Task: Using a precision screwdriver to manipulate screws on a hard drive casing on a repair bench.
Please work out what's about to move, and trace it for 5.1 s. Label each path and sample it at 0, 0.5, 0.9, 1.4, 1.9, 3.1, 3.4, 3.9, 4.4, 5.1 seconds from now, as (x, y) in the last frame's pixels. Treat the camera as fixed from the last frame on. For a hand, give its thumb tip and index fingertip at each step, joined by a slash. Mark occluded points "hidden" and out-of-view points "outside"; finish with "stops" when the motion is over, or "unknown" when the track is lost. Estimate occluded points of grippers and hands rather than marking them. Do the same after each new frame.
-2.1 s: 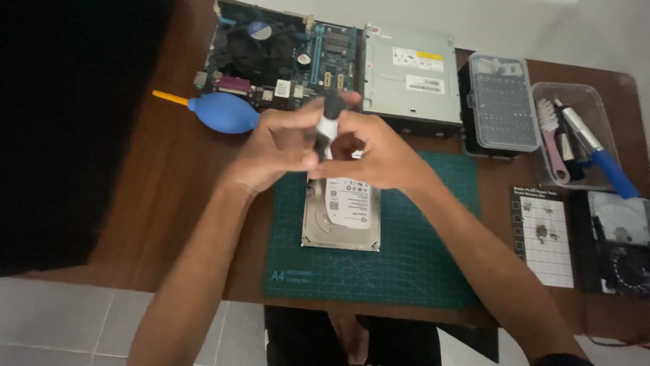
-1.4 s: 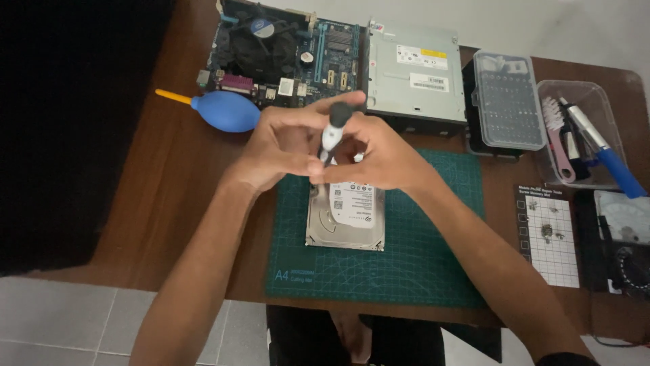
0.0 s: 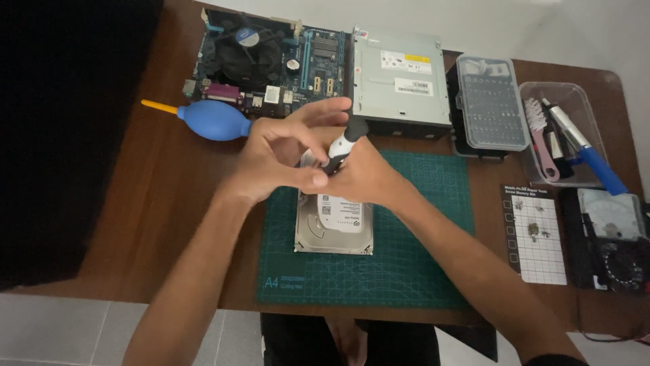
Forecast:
black and white precision screwdriver: (340, 150) (319, 124) (304, 145) (304, 144) (302, 145) (301, 143) (299, 137) (301, 155) (320, 166) (533, 138)
left hand: (327, 188)/(323, 162) (326, 148)/(313, 132) (309, 168)/(322, 149) (318, 168)/(316, 148) (316, 172)/(309, 152) (318, 170)/(313, 150) (311, 160)/(306, 128) (293, 153)/(316, 168) (308, 190)/(323, 162) (308, 142)/(281, 169)
right hand: (289, 174)/(311, 173) (284, 178)/(300, 153) (294, 182)/(294, 171) (298, 179)/(301, 173) (295, 182)/(296, 176) (296, 185)/(296, 175) (290, 182)/(293, 168) (288, 206)/(296, 164) (285, 191)/(313, 183) (483, 157)/(476, 145)

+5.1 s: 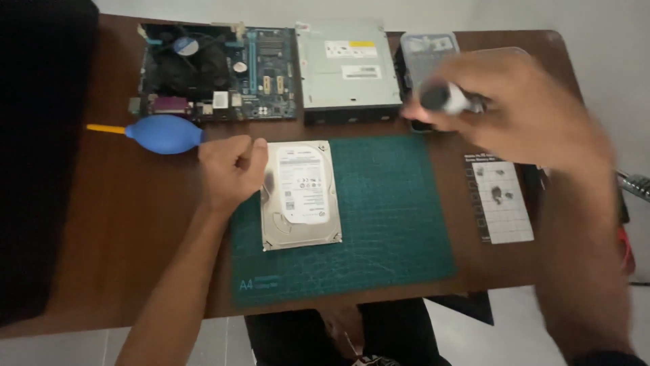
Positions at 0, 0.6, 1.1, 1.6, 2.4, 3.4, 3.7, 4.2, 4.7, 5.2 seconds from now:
black and white precision screwdriver: (459, 102) (489, 156) (490, 160) (479, 161) (485, 149) (324, 133) (320, 134) (322, 127) (324, 131) (312, 140)
right hand: (419, 127)/(410, 117) (485, 171)/(495, 167) (486, 172)/(493, 172) (486, 172)/(487, 170) (483, 163)/(481, 151) (323, 147)/(322, 145) (318, 147)/(318, 144) (321, 144)/(323, 138) (319, 149)/(321, 141) (319, 152)/(316, 142)

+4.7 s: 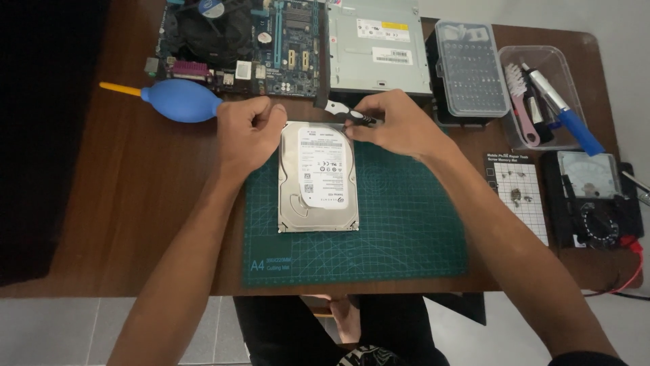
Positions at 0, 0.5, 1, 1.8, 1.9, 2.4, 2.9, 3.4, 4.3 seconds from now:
black and white precision screwdriver: (351, 113) (338, 121) (345, 124) (347, 97) (349, 96) (347, 94) (351, 99) (321, 149) (323, 142)
left hand: (278, 107)/(263, 138) (277, 107)/(262, 139) (298, 124)/(260, 144) (320, 122)/(328, 114) (318, 121)/(331, 116) (323, 128)/(332, 120) (321, 123)/(330, 114) (283, 151)/(287, 145) (301, 189)/(315, 198)
right hand: (344, 131)/(346, 123) (344, 134)/(341, 124) (348, 134)/(349, 128) (323, 125)/(331, 117) (328, 126)/(335, 116) (323, 124)/(336, 121) (321, 118)/(350, 134) (302, 204)/(326, 154) (314, 188)/(335, 161)

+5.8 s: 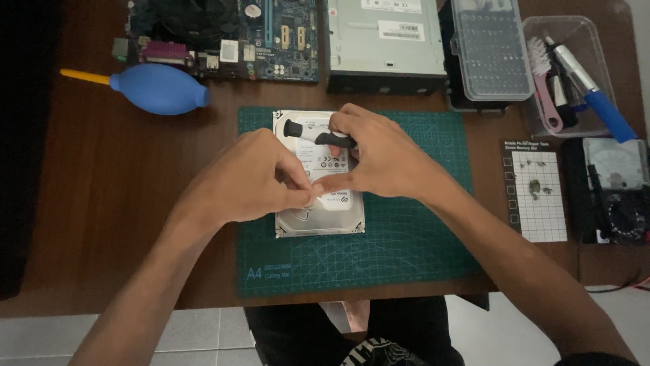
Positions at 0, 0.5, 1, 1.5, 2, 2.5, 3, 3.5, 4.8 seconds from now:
black and white precision screwdriver: (324, 136) (376, 83) (384, 148) (376, 158) (372, 163) (369, 156) (363, 171) (404, 170) (379, 142)
left hand: (312, 199)/(313, 192) (313, 199)/(315, 190) (315, 197)/(314, 202) (309, 193)/(314, 202) (309, 192)/(314, 201) (310, 196)/(313, 203) (320, 157)/(327, 166) (317, 194)/(316, 194) (319, 186)/(317, 186)
right hand: (314, 191)/(336, 156) (356, 109)/(360, 139) (347, 156)/(353, 174) (339, 165)/(348, 181) (337, 168)/(344, 178) (335, 165)/(344, 179) (316, 174)/(318, 167) (357, 180)/(377, 173) (340, 141)/(359, 156)

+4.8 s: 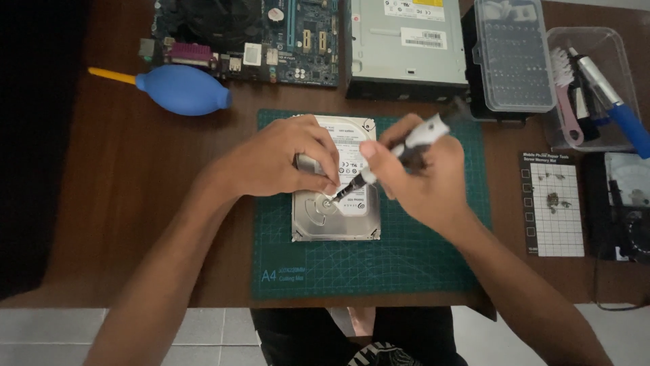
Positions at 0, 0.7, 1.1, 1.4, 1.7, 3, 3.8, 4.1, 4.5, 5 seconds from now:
black and white precision screwdriver: (401, 153) (409, 159) (398, 165) (400, 162) (397, 164) (388, 158) (379, 151) (389, 146) stops
left hand: (337, 193)/(335, 193) (338, 194)/(339, 190) (340, 193)/(343, 189) (340, 191)/(345, 189) (338, 180)/(348, 188) (333, 195)/(339, 192) stops
right hand: (363, 150)/(380, 165) (371, 155)/(373, 162) (360, 159)/(370, 193) (362, 154)/(368, 183) (359, 155)/(372, 174) (363, 180)/(363, 174) (355, 177)/(367, 163) (364, 165)/(372, 151) (357, 168)/(368, 157) (358, 167)/(367, 158)

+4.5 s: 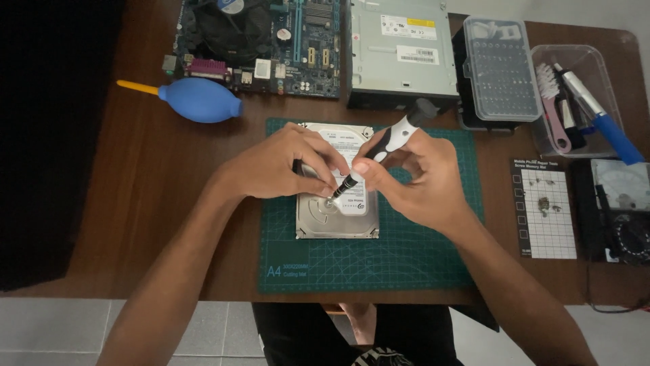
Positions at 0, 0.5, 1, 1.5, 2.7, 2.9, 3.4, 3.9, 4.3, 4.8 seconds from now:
black and white precision screwdriver: (381, 148) (382, 148) (380, 150) (382, 151) (344, 146) (367, 143) (374, 145) (376, 145) (375, 145) (384, 154)
left hand: (335, 194)/(339, 193) (335, 194)/(339, 191) (334, 195)/(336, 189) (337, 186)/(337, 195) (342, 208)/(342, 191) (346, 197)/(354, 179) (333, 191)/(336, 192) (334, 191)/(337, 194) (335, 191)/(336, 193) (331, 190)/(337, 188)
right hand: (357, 166)/(366, 157) (358, 166)/(366, 158) (364, 172)/(359, 156) (356, 170)/(363, 157) (328, 168)/(356, 157) (346, 165)/(390, 152) (353, 161)/(367, 145) (356, 159)/(373, 142) (356, 159)/(373, 143) (350, 160)/(384, 152)

